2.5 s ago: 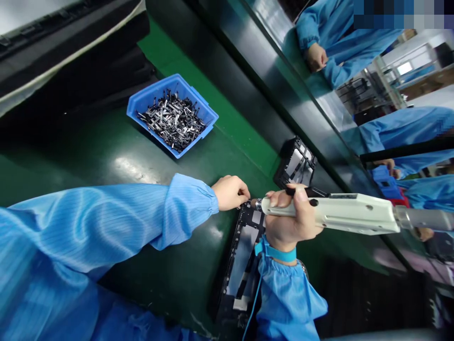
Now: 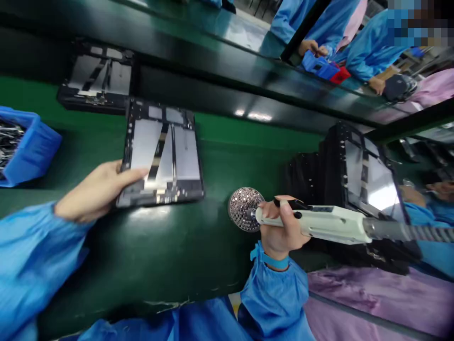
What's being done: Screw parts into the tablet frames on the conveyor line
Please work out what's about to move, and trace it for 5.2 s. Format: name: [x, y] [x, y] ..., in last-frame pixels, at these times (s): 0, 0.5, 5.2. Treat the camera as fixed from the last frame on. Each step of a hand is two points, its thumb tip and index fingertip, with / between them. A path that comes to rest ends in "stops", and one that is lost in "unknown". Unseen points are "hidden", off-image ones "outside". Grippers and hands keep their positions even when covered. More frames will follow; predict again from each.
white electric screwdriver: [316, 224] [304, 217] [318, 222]
black tablet frame with silver panel: [163, 153] [169, 198] [173, 212]
left hand: [147, 168]/[159, 172] [152, 225]/[134, 224] unknown
right hand: [283, 205]/[279, 202] [274, 205]/[272, 200] [282, 206]/[279, 203]

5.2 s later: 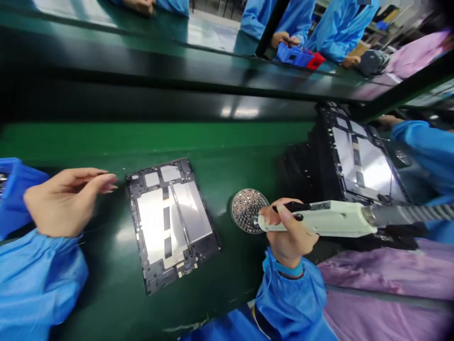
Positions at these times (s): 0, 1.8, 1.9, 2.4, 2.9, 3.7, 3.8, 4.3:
white electric screwdriver: [319, 219] [197, 204] [169, 192] [83, 140] [82, 143] [75, 149] [76, 148] [155, 119]
right hand: [282, 208]/[278, 205] [180, 185]/[187, 179] [144, 179]/[158, 173] [57, 151]/[75, 154] [61, 152]/[77, 156] [57, 158]/[77, 167] [57, 159]/[78, 169] [95, 102]/[116, 108]

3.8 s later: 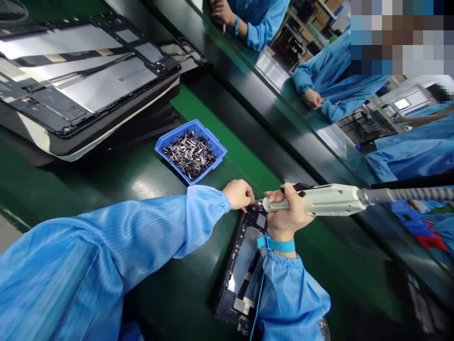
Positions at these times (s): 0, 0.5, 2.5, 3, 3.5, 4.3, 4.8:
white electric screwdriver: [317, 201] outside hidden hidden outside outside outside
black tablet frame with silver panel: [243, 270] [246, 262] [273, 151] stops
black tablet frame with silver panel: [82, 71] [82, 71] [100, 80] [116, 92] [191, 161] [237, 246] [247, 261]
left hand: [252, 201]/[254, 205] [244, 258]/[237, 238] [54, 78]/[48, 62] [15, 60]/outside [130, 163]/[132, 164] [213, 312]/[229, 291] [234, 321]/[239, 310]
right hand: [287, 186]/[284, 197] [435, 244]/[408, 234] unknown

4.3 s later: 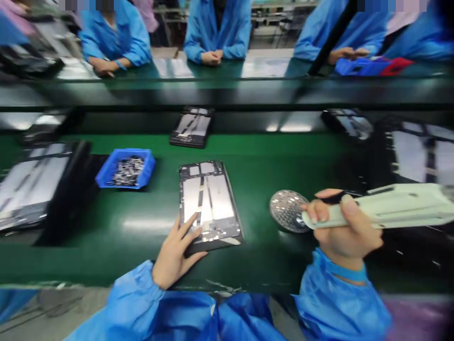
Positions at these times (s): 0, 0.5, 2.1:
white electric screwdriver: [379, 209] [366, 209] hidden
black tablet frame with silver panel: [208, 204] [227, 203] [217, 212]
left hand: [203, 250]/[203, 230] [215, 244]/[213, 236] [159, 203]/[161, 202]
right hand: [344, 199]/[321, 196] [333, 199]/[317, 195] unknown

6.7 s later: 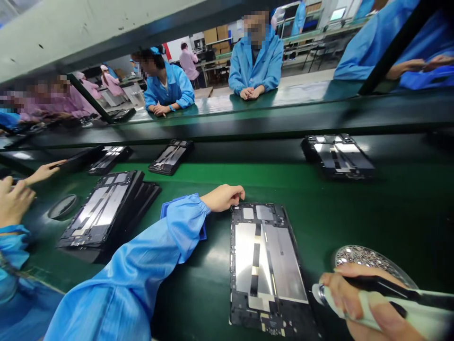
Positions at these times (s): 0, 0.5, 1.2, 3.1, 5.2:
white electric screwdriver: [379, 308] [424, 319] outside hidden hidden
small metal strip part: hidden hidden [236, 198] [250, 225] hidden
left hand: [234, 202]/[242, 202] [233, 197]/[234, 199] [234, 199]/[230, 201] [246, 226]/[248, 229] unknown
right hand: [375, 298]/[347, 273] [428, 310]/[392, 281] outside/[425, 262] unknown

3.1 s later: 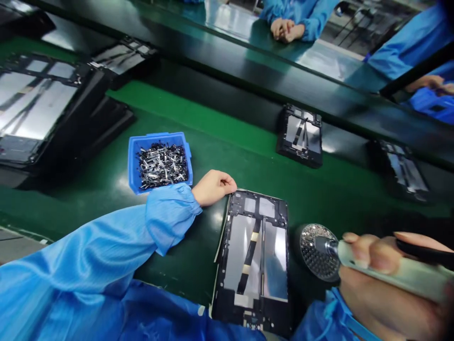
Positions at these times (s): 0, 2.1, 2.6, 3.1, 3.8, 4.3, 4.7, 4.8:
black tablet frame with silver panel: [254, 260] hidden [216, 95] stops
black tablet frame with silver panel: [302, 134] [302, 134] [303, 129] [305, 123] [254, 163] [252, 228] [247, 226] [246, 226]

